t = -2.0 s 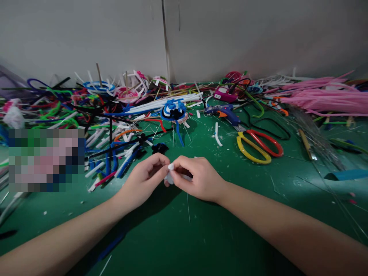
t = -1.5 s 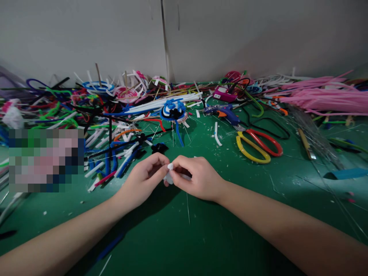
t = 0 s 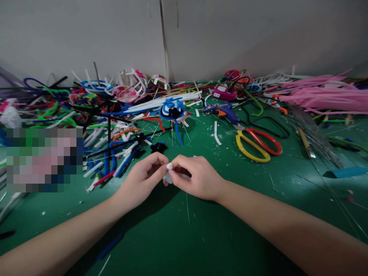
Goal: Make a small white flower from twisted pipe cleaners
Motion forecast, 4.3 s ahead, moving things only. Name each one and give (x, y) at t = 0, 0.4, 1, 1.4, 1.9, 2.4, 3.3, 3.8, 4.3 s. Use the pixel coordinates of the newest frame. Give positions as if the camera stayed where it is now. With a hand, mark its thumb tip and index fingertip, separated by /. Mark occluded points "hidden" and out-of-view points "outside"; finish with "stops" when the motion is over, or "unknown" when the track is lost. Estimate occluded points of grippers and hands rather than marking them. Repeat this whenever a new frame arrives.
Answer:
white pipe cleaner flower: (169, 173) (169, 173) (169, 173) (169, 173) (169, 173) (169, 173) (169, 173) (169, 172) (170, 163)
right hand: (171, 174)/(172, 174) (171, 174)/(172, 174) (171, 173)/(173, 174) (171, 174)/(172, 173) (171, 173)/(173, 173) (170, 173)/(173, 173) (170, 173)/(172, 174) (169, 172)/(172, 174) (174, 160)/(175, 164)

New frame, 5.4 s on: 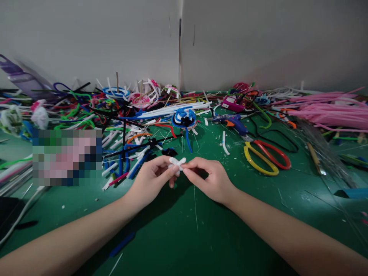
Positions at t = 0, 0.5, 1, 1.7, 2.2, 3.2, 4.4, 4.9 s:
white pipe cleaner flower: (178, 165) (179, 171) (178, 175) (178, 179) (178, 172) (171, 172) (172, 176) (176, 172)
left hand: (179, 167)/(179, 170) (179, 167)/(179, 177) (179, 167)/(175, 178) (180, 172)/(171, 182) (177, 163)/(176, 172) (175, 162)/(169, 167) (169, 159)/(176, 169) (171, 166)/(184, 164)
right hand: (186, 171)/(181, 172) (184, 171)/(180, 170) (188, 175)/(181, 175) (180, 183)/(188, 189) (182, 175)/(180, 173) (181, 180)/(172, 180) (178, 183)/(178, 177) (179, 182)/(183, 177)

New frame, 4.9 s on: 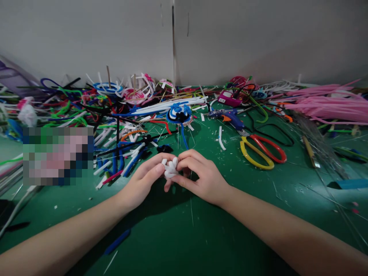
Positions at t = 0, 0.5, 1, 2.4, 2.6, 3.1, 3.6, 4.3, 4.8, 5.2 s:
white pipe cleaner flower: (170, 169) (171, 167) (172, 166) (172, 167) (172, 167) (172, 165) (173, 166) (177, 165) (176, 165) (175, 167)
left hand: (164, 162)/(178, 160) (177, 169)/(179, 173) (176, 166)/(179, 175) (177, 167)/(179, 176) (177, 167)/(179, 177) (175, 166)/(179, 175) (174, 165)/(178, 156) (174, 165)/(174, 171) (173, 164)/(172, 172) (171, 164)/(171, 165)
right hand: (173, 179)/(178, 173) (173, 179)/(183, 182) (173, 178)/(185, 182) (174, 178)/(186, 183) (174, 178)/(187, 183) (173, 177)/(186, 182) (177, 170)/(178, 172) (179, 169)/(179, 169) (179, 169)/(179, 172) (178, 170)/(180, 174)

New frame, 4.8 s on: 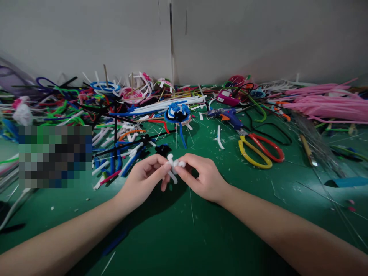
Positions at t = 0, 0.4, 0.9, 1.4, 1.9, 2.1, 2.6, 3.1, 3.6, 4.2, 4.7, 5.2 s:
left hand: (171, 164)/(170, 172) (169, 164)/(169, 165) (170, 164)/(170, 159) (175, 166)/(173, 168) (172, 164)/(173, 169) (173, 166)/(171, 179) (173, 168)/(169, 189) (173, 167)/(170, 183) (171, 166)/(168, 185) (171, 167)/(168, 186) stops
right hand: (177, 169)/(177, 171) (176, 170)/(178, 173) (176, 171)/(179, 174) (176, 171)/(178, 175) (175, 170)/(176, 171) (176, 169)/(176, 171) (175, 174)/(176, 174) (173, 174)/(182, 176) (174, 175)/(184, 176) stops

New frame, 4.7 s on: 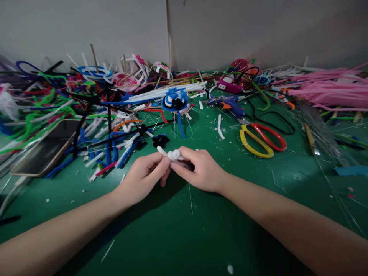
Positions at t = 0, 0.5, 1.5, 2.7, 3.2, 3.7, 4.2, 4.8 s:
white pipe cleaner flower: (173, 155) (173, 155) (174, 156) (174, 156) (174, 155) (173, 158) (171, 159) (167, 164)
right hand: (172, 166)/(185, 168) (172, 167)/(185, 167) (173, 167)/(183, 168) (172, 167)/(182, 168) (172, 167)/(180, 168) (171, 167)/(178, 171) (170, 167)/(177, 173) (172, 168)/(175, 173)

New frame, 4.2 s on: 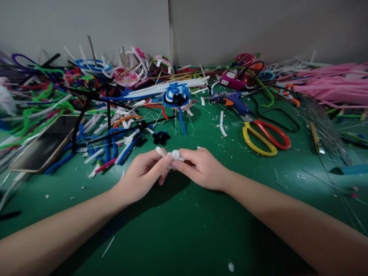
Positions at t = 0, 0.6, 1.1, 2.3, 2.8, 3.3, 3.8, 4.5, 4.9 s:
left hand: (171, 157)/(167, 175) (171, 157)/(166, 175) (164, 148)/(165, 168) (170, 150)/(167, 168) (171, 152)/(167, 168) (172, 156)/(167, 171) (173, 154)/(169, 171) stops
right hand: (171, 164)/(178, 170) (173, 165)/(176, 170) (173, 158)/(178, 160) (177, 157)/(177, 158) (172, 162)/(177, 161) (173, 160)/(178, 159) (171, 162)/(175, 157) (172, 158)/(176, 157) (174, 157)/(177, 156)

